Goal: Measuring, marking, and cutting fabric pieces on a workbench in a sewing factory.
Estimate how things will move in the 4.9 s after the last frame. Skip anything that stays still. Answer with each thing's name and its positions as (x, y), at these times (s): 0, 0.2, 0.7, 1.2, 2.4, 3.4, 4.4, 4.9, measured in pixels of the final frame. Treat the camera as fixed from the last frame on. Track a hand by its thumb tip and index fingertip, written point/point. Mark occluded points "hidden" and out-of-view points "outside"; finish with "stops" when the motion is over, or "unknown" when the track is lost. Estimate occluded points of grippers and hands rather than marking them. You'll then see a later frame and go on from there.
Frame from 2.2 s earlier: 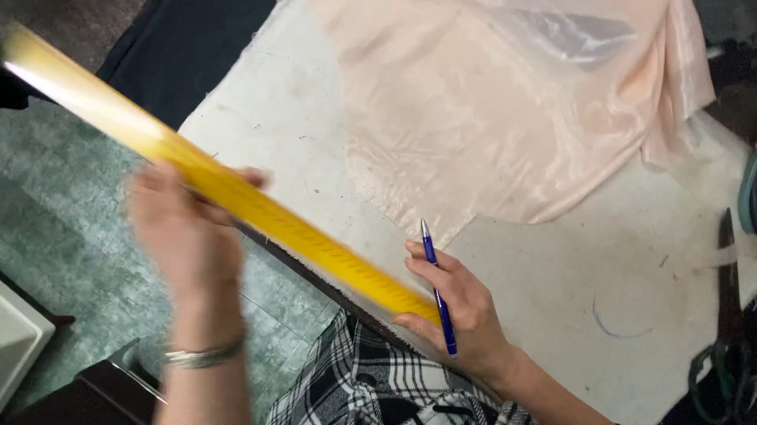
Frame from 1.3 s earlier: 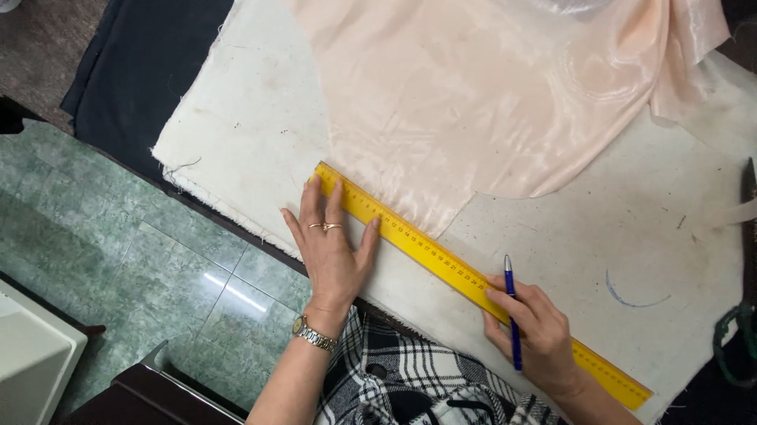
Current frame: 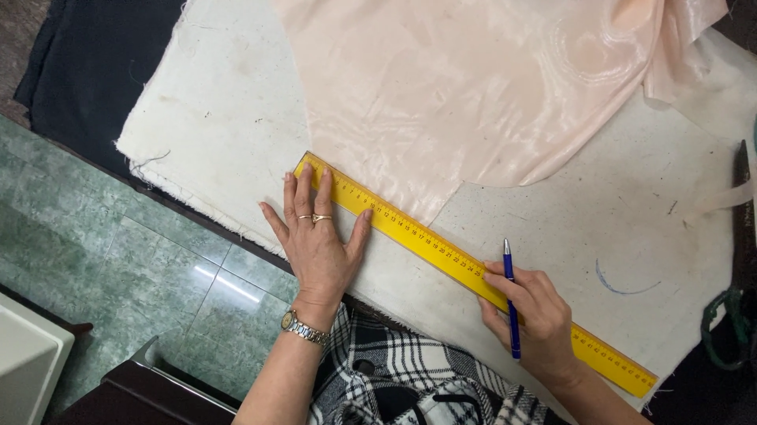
blue pen: (512, 300) (511, 300) (509, 301) (510, 300) (510, 300) (438, 198) (363, 175) (377, 180)
left hand: (369, 210)/(327, 170) (370, 209)/(328, 170) (369, 209)/(329, 170) (370, 209)/(328, 170) (370, 209)/(328, 170) (372, 211)/(349, 185) (383, 262)/(373, 215) (382, 260)/(371, 214)
right hand: (477, 298)/(490, 274) (478, 297)/(489, 277) (477, 299)/(485, 277) (478, 297)/(487, 274) (478, 297)/(487, 276) (409, 187)/(381, 171) (338, 176)/(329, 175) (351, 183)/(342, 181)

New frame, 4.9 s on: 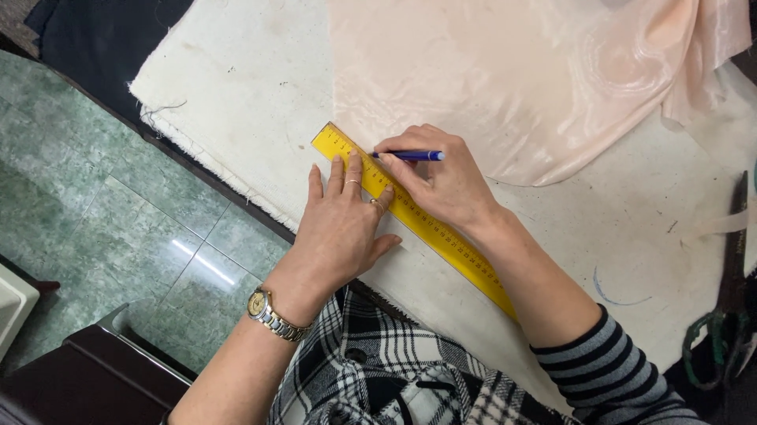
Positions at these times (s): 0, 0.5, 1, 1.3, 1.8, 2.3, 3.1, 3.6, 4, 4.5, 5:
yellow ruler: (473, 269) (471, 266) (471, 263) (470, 262) (469, 261) (470, 261) (471, 263) (476, 264) (482, 268) (482, 270) (494, 261)
blue pen: (407, 155) (426, 158) (454, 174) (444, 174) (456, 184) (471, 195) (485, 205) (522, 294) (519, 298) (520, 295) (526, 284)
left hand: (395, 239)/(389, 193) (395, 239)/(389, 193) (394, 243)/(388, 195) (413, 263)/(396, 197) (421, 269)/(419, 213) (419, 268)/(417, 214) (418, 265)/(417, 215) (333, 152)/(316, 133) (333, 143)/(317, 136) (318, 138)/(310, 139) (335, 116)/(330, 126)
right hand: (381, 154)/(371, 152) (402, 162)/(394, 161) (427, 177)/(417, 180) (414, 175)/(405, 174) (430, 186)/(422, 188) (441, 198)/(433, 199) (456, 206)/(446, 212) (485, 296)/(497, 273) (481, 296)/(496, 276) (480, 296)/(497, 274) (486, 281)/(506, 263)

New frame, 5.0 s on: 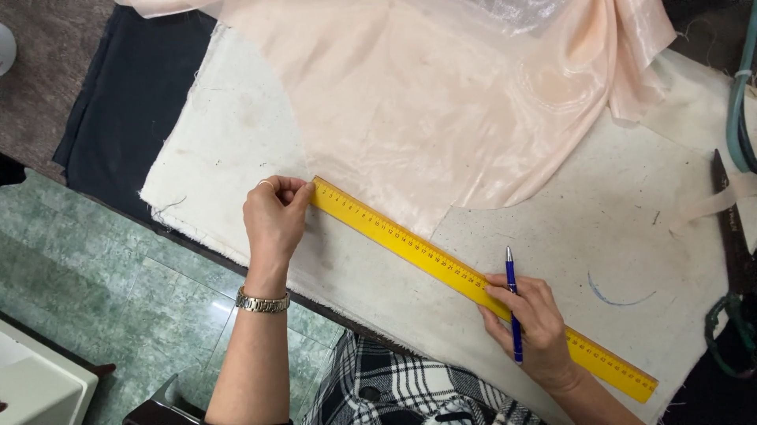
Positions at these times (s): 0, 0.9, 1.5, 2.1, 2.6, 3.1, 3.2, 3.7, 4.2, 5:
blue pen: (515, 305) (513, 298) (518, 295) (517, 298) (517, 300) (518, 299) (517, 300) (467, 235) (363, 184) (363, 191)
left hand: (309, 184)/(307, 193) (313, 183)/(309, 192) (314, 183)/(311, 192) (313, 183)/(310, 191) (312, 183)/(309, 192) (312, 184)/(310, 192) (314, 184)/(309, 190) (339, 208)/(341, 206) (380, 261)/(369, 215) (392, 277)/(381, 228)
right hand: (478, 307)/(489, 288) (479, 305)/(489, 283) (485, 299)/(495, 283) (484, 301)/(491, 286) (485, 303)/(491, 288) (486, 303)/(492, 288) (486, 303)/(492, 288) (442, 230)/(425, 201) (341, 185)/(336, 182) (339, 193)/(337, 193)

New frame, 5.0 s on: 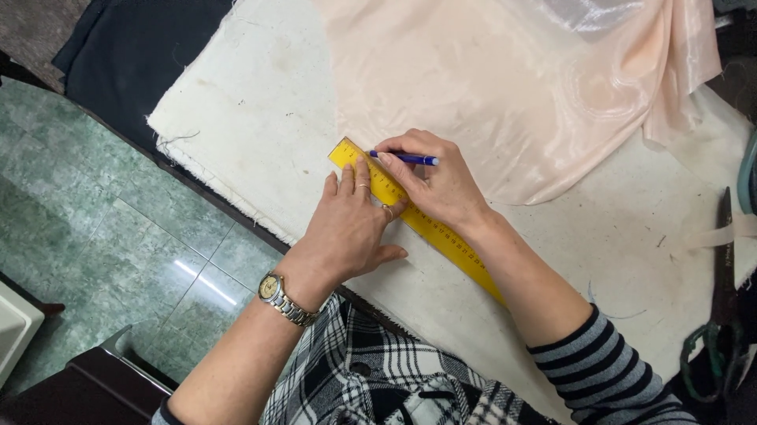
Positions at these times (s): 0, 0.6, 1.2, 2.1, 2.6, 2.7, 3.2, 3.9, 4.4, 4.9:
yellow ruler: (487, 284) (491, 277) (487, 277) (489, 280) (483, 281) (484, 282) (483, 278) (477, 275) (216, 295) (304, 351)
blue pen: (402, 157) (467, 194) (465, 197) (444, 168) (393, 139) (392, 140) (534, 247) (516, 290) (507, 240) (508, 179)
left hand: (408, 253)/(403, 202) (407, 253)/(407, 201) (415, 274)/(419, 212) (417, 274)/(420, 216) (416, 272)/(418, 214) (417, 272)/(417, 214) (412, 268)/(415, 215) (351, 237)/(352, 220) outside/(54, 223) (372, 280)/(367, 247)
right hand: (378, 154)/(373, 155) (444, 191)/(437, 195) (441, 193)/(430, 196) (419, 164)/(409, 168) (372, 139)/(365, 141) (375, 139)/(366, 140) (507, 242)/(494, 237) (496, 316)/(494, 275) (490, 247)/(473, 238) (499, 180)/(482, 158)

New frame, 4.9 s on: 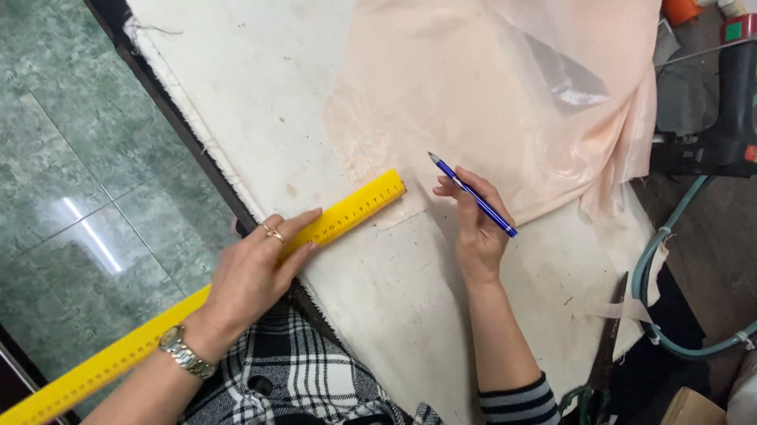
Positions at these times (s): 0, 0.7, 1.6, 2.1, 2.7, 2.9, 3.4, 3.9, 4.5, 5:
yellow ruler: (211, 301) (238, 297) (236, 296) (235, 296) (222, 287) (198, 245) (183, 217) (185, 215) (185, 211) (178, 212)
blue pen: (472, 194) (481, 202) (481, 205) (477, 205) (494, 201) (490, 178) (449, 136) (438, 134) (439, 133) (450, 135)
left hand: (312, 251)/(319, 216) (332, 249)/(338, 220) (330, 248)/(336, 221) (331, 250)/(337, 224) (320, 239)/(327, 212) (296, 188)/(300, 163) (289, 173)/(297, 148) stops
right hand: (465, 190)/(456, 169) (458, 190)/(456, 191) (459, 195)/(452, 196) (452, 196)/(446, 197) (474, 189)/(465, 189) (466, 166)/(466, 163) (431, 121)/(423, 123) (418, 125)/(413, 124) (416, 124)/(411, 122) (429, 127)/(424, 125)

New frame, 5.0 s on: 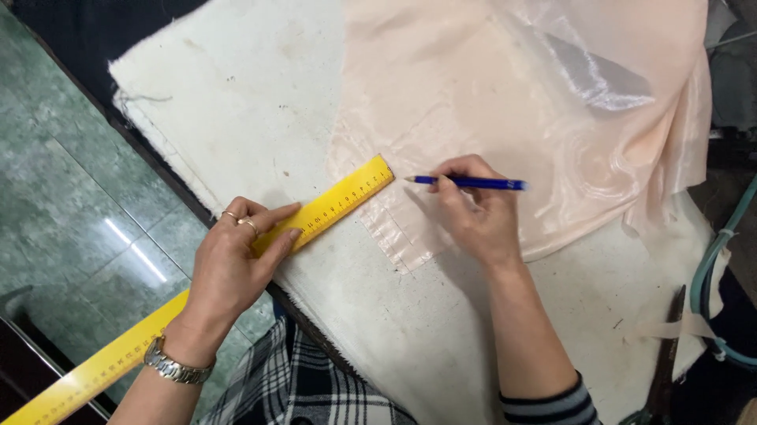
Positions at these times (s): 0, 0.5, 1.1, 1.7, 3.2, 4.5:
yellow ruler: (187, 307) (213, 150) (483, 325) (493, 329) (487, 321) (483, 323)
blue pen: (466, 182) (503, 297) (514, 362) (525, 366) (521, 365) (511, 241)
left hand: (295, 234)/(297, 209) outside (391, 224)/(369, 175) (404, 228)/(399, 192) stops
right hand: (441, 175)/(435, 173) (462, 308)/(469, 266) (474, 352)/(500, 334) (483, 360)/(510, 337) (481, 358)/(507, 339) (501, 228)/(480, 201)

